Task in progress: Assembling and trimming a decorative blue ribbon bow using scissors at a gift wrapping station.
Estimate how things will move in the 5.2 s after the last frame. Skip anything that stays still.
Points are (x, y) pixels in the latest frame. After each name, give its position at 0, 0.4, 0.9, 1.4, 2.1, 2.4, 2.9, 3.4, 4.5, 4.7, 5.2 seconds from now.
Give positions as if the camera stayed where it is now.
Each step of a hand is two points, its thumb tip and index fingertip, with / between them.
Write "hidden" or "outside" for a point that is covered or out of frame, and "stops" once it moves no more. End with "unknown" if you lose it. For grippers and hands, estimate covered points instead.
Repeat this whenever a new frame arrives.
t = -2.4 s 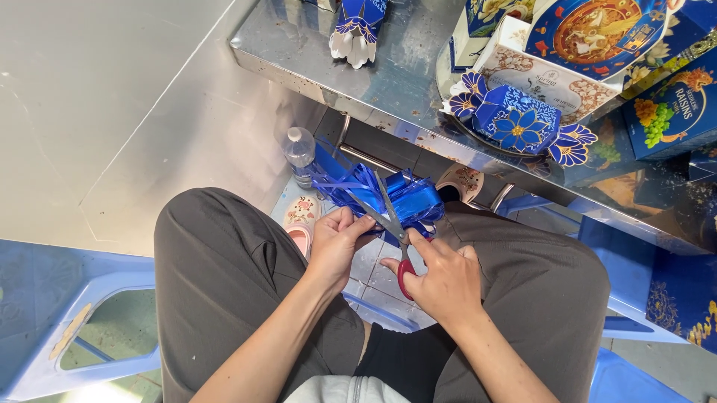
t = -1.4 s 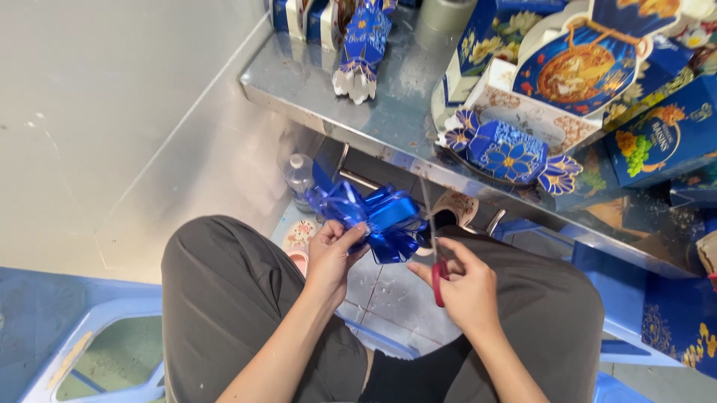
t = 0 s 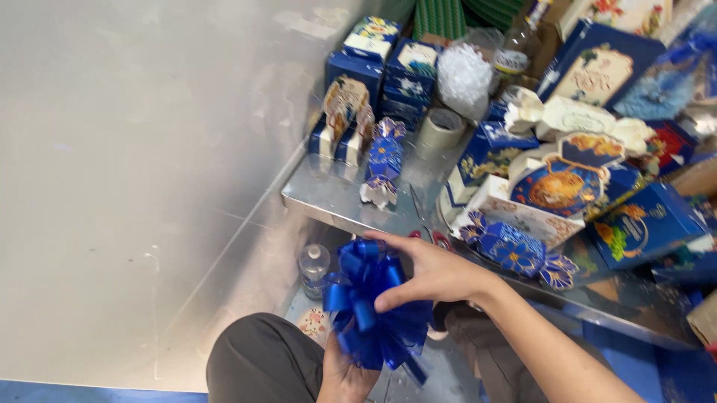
blue ribbon bow: (375, 305) (419, 306) (416, 315) (408, 319) (458, 297) (487, 291) (522, 277) (551, 259) (528, 300) (539, 303) (538, 303)
left hand: (361, 317)/(374, 315) (376, 308)/(396, 314) (408, 328)/(398, 304) (403, 330)/(398, 315) (395, 309)/(411, 314) (406, 315)/(434, 332) (431, 343)/(438, 349) (385, 326)/(395, 329) (456, 349)/(456, 362) (444, 351)/(449, 358) (409, 346)/(412, 356)
right hand: (368, 314)/(357, 245) (424, 297)/(428, 266) (496, 288)/(451, 279) (462, 303)/(445, 291) (476, 319)/(452, 308) (491, 303)/(477, 297) (522, 291)/(509, 284) (547, 270)/(534, 263) (512, 299)/(501, 294) (520, 303)/(508, 297) (523, 313)/(510, 303)

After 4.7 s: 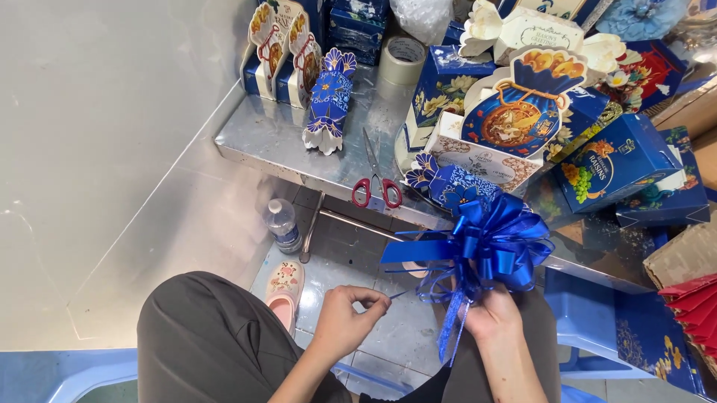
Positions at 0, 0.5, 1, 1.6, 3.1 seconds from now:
blue ribbon bow: (493, 249) (492, 249) (473, 249) (458, 251) (431, 260)
left hand: (385, 300)/(391, 306) (351, 296)/(355, 306) (408, 307)/(410, 294) (398, 315)/(380, 325) (398, 301)/(396, 300)
right hand: (474, 249)/(463, 244) (476, 259)/(464, 250) (462, 260)/(453, 252) (455, 278)/(457, 260) (436, 282)/(437, 277)

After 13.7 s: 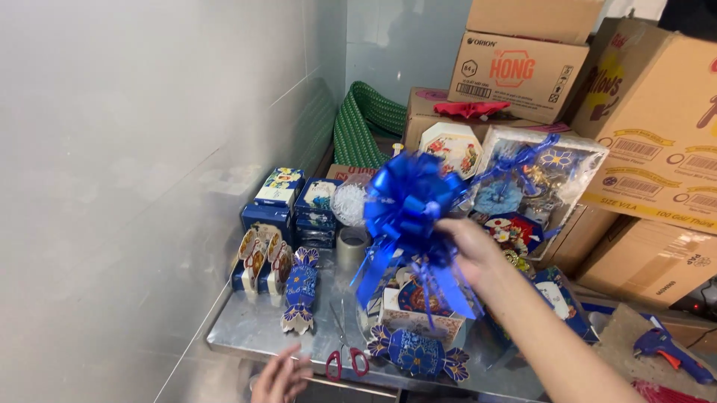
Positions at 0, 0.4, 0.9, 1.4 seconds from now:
blue ribbon bow: (412, 210) (332, 302) (230, 310) (256, 318)
left hand: (279, 342)/(292, 329) (315, 305)/(311, 291) (226, 319)/(226, 320) (248, 330)/(234, 326)
right hand: (420, 227)/(413, 216) (354, 312)/(347, 301) (417, 283)/(404, 276) (518, 221)/(510, 213)

